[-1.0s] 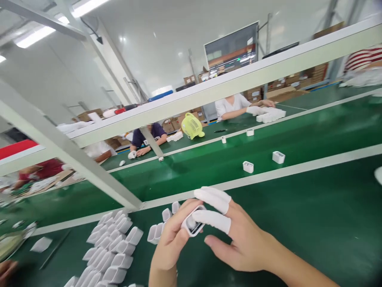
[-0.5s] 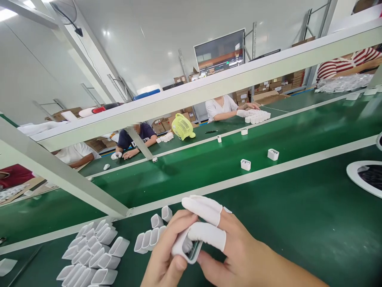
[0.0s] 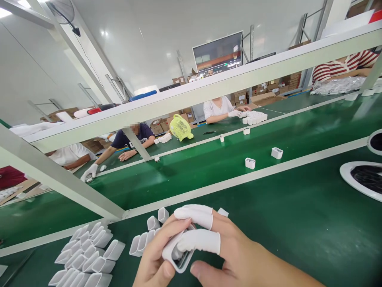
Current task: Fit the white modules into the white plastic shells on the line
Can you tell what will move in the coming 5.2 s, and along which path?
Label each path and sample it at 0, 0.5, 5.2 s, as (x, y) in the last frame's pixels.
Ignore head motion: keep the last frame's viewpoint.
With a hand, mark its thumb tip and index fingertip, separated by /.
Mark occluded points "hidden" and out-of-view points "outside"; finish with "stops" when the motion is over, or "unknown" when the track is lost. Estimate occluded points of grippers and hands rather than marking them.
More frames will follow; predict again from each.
white plastic shell with module inside: (179, 251) (175, 253) (250, 170)
left hand: (169, 259)/(181, 221) (172, 278)/(183, 225) unknown
right hand: (190, 269)/(173, 247) (202, 247)/(186, 242) (218, 182)/(218, 180)

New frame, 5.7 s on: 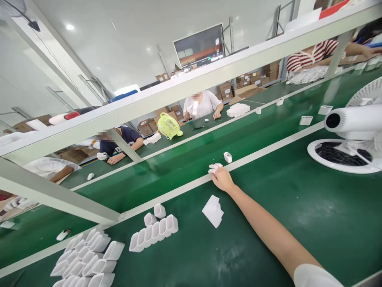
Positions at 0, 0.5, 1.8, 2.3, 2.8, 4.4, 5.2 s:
right hand: (208, 174)/(208, 172) (207, 176)/(207, 175) (210, 175)/(209, 172) (234, 193)/(234, 189) (217, 186)/(218, 184) (214, 189)/(212, 193) unknown

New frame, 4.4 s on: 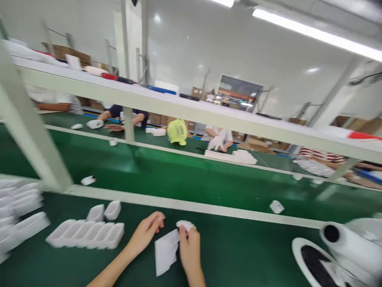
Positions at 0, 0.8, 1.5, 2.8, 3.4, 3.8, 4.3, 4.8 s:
white module with circuit board: (88, 181) (88, 181) (112, 181) (149, 181) (161, 185) (168, 187) (176, 190) (174, 185)
left hand: (165, 216)/(167, 221) (165, 229)/(167, 228) (164, 232)/(167, 231) (166, 233)/(170, 231) (166, 233)/(169, 231) (166, 234)/(169, 232) (165, 231)/(169, 232) (113, 211)/(119, 202)

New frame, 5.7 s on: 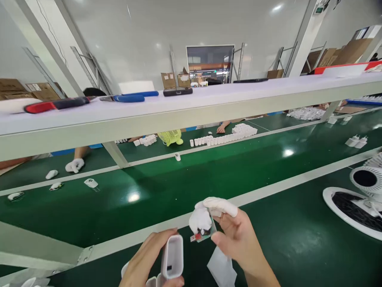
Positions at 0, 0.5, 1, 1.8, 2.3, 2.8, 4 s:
white module with circuit board: (201, 222) (198, 225) (196, 227) (194, 238) (193, 239) (193, 243) (186, 240)
white plastic shell: (173, 257) hidden hidden (176, 243) (178, 241) (182, 245) (185, 242)

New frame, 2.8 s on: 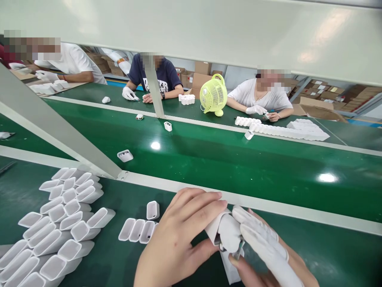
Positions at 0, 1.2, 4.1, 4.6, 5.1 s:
white module with circuit board: (230, 234) (225, 226) hidden hidden hidden
left hand: (220, 233)/(227, 208) (226, 239)/(234, 208) unknown
right hand: (238, 241)/(247, 225) (231, 256)/(226, 221) (221, 245)/(221, 217) (220, 244)/(221, 217) (214, 239)/(213, 224)

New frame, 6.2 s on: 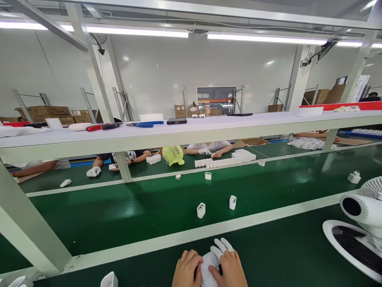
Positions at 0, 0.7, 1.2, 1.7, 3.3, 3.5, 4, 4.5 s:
white wiping cloth: (209, 269) (209, 273) (205, 275) (208, 275) (206, 264) (206, 256) (208, 257) (209, 259)
left hand: (196, 263)/(203, 266) (197, 273)/(203, 269) (191, 279)/(201, 273) (195, 270)/(201, 265) (203, 259)/(201, 264) (204, 255)/(200, 265) (205, 255)/(203, 257) (206, 255)/(205, 259)
right hand: (212, 266)/(211, 251) (217, 265)/(213, 259) (207, 273)/(203, 264) (214, 270)/(209, 261) (210, 270)/(203, 265) (209, 264)/(201, 258) (210, 262)/(203, 253) (211, 264)/(204, 257)

